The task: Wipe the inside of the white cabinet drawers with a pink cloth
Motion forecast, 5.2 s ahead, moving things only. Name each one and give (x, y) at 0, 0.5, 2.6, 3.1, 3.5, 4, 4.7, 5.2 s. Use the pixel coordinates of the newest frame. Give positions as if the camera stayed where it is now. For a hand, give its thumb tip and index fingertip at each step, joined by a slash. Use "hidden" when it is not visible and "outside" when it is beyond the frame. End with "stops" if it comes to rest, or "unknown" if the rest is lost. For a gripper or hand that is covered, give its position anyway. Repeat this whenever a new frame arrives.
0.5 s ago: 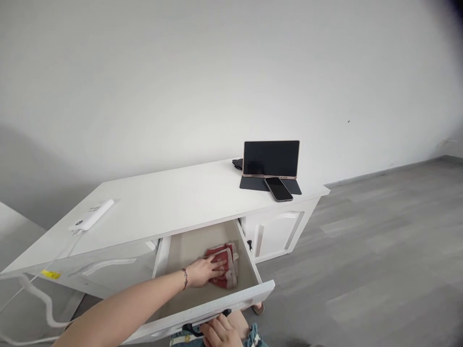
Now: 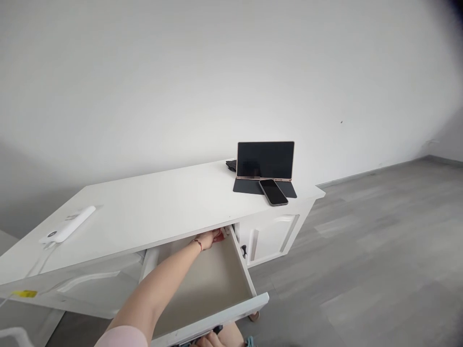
pink cloth: (220, 261) (223, 248) (120, 320) (206, 277) (239, 268) (144, 300) hidden hidden
white drawer with black handle: (194, 312) (196, 307) hidden (188, 286) stops

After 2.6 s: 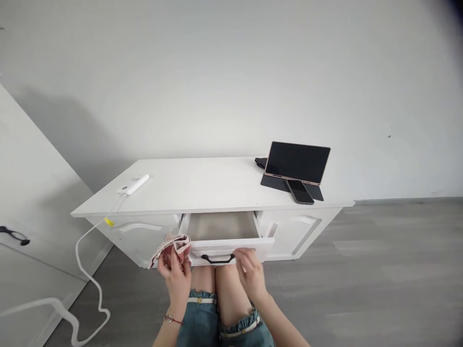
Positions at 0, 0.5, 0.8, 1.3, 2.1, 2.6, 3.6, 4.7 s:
pink cloth: (172, 251) (233, 242) (261, 242) (186, 245) hidden hidden (190, 252) (153, 283)
left hand: (187, 259)/(174, 245) (230, 259)/(237, 241) (253, 261)/(266, 246) (195, 254)/(190, 241) unknown

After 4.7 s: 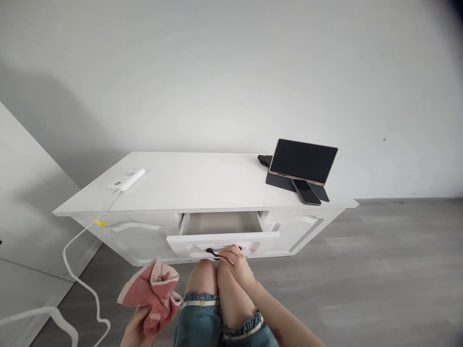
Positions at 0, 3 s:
pink cloth: (153, 292) (195, 310)
white drawer with black handle: (223, 242) (224, 224)
left hand: (155, 302)/(157, 283) (196, 312)/(194, 292)
right hand: (223, 255)/(217, 253) (226, 311)/(224, 312)

